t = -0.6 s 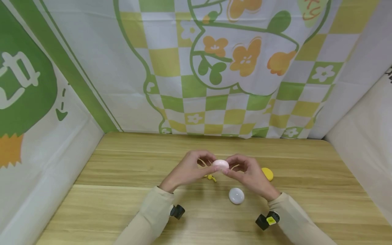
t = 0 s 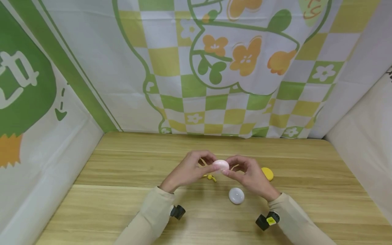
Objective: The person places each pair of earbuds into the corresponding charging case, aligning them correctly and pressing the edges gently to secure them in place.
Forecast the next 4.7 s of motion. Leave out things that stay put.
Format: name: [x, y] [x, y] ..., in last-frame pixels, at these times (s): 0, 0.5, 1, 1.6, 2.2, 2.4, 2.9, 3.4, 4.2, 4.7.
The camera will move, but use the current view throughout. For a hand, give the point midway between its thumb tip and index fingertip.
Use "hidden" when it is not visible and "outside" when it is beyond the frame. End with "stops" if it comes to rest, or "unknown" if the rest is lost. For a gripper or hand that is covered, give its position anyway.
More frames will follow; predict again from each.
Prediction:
pink earbud: hidden hidden hidden hidden [180, 177] [180, 177] [182, 176] [183, 177] [183, 162] [195, 157]
left hand: [214, 164] [213, 162] [211, 159] [204, 155] [183, 160] [178, 165] [176, 174] [176, 175] [178, 161] [190, 157]

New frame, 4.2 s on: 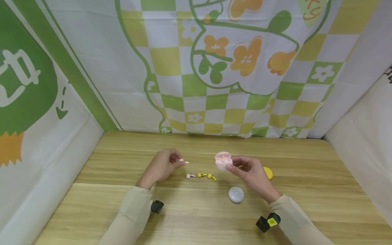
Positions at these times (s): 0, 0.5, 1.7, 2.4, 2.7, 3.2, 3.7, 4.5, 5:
pink earbud: [183, 161] [195, 156] [213, 156] [220, 158] [220, 159] hidden hidden hidden hidden
left hand: [179, 160] [191, 156] [207, 156] [216, 157] [217, 158] [216, 156] [203, 155] [187, 168] [185, 176]

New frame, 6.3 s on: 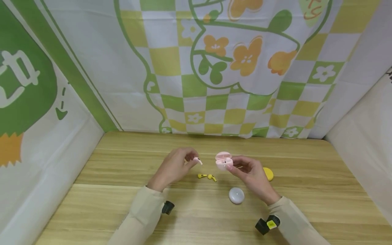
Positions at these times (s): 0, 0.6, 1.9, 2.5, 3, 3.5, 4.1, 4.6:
pink earbud: [197, 160] [212, 157] [216, 158] [218, 160] hidden hidden hidden hidden
left hand: [193, 160] [207, 156] [212, 158] [213, 160] [212, 158] [208, 151] [211, 157] [214, 160]

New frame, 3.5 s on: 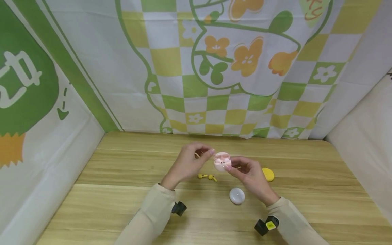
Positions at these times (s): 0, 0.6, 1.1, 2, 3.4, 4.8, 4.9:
pink charging case: [222, 162] [221, 163] [222, 164] [222, 164] [242, 175] [253, 198] [253, 198]
left hand: [209, 151] [211, 158] [214, 160] [213, 163] [195, 152] [182, 150] [182, 150]

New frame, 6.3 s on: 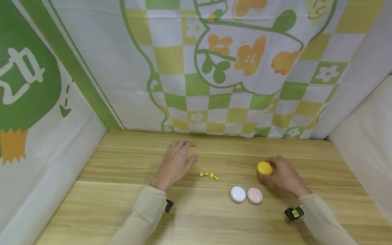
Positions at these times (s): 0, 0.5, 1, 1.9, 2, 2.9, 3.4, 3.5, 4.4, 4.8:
yellow charging case: [265, 168] [255, 162] [241, 163] [229, 166] [229, 165] [226, 161] [225, 162] [226, 162] [225, 161] [228, 160]
left hand: [191, 150] [200, 153] [211, 158] [220, 166] [219, 165] [217, 159] [218, 159] [218, 159] [213, 153] [203, 160]
right hand: [254, 168] [246, 163] [232, 165] [221, 167] [221, 166] [222, 162] [221, 163] [221, 162] [222, 164] [225, 164]

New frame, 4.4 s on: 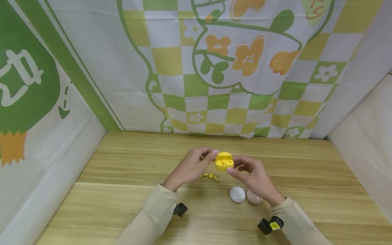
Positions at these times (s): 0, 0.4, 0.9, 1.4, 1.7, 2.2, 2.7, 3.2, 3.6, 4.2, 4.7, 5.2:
yellow earbud: [204, 175] [204, 175] [205, 176] [205, 176] [205, 173] [203, 160] [213, 157] [222, 161] hidden hidden hidden hidden
left hand: [212, 154] [202, 160] [198, 172] [198, 174] [197, 171] [199, 160] [209, 156] [218, 162] [220, 163] [219, 160] [208, 155] [206, 169]

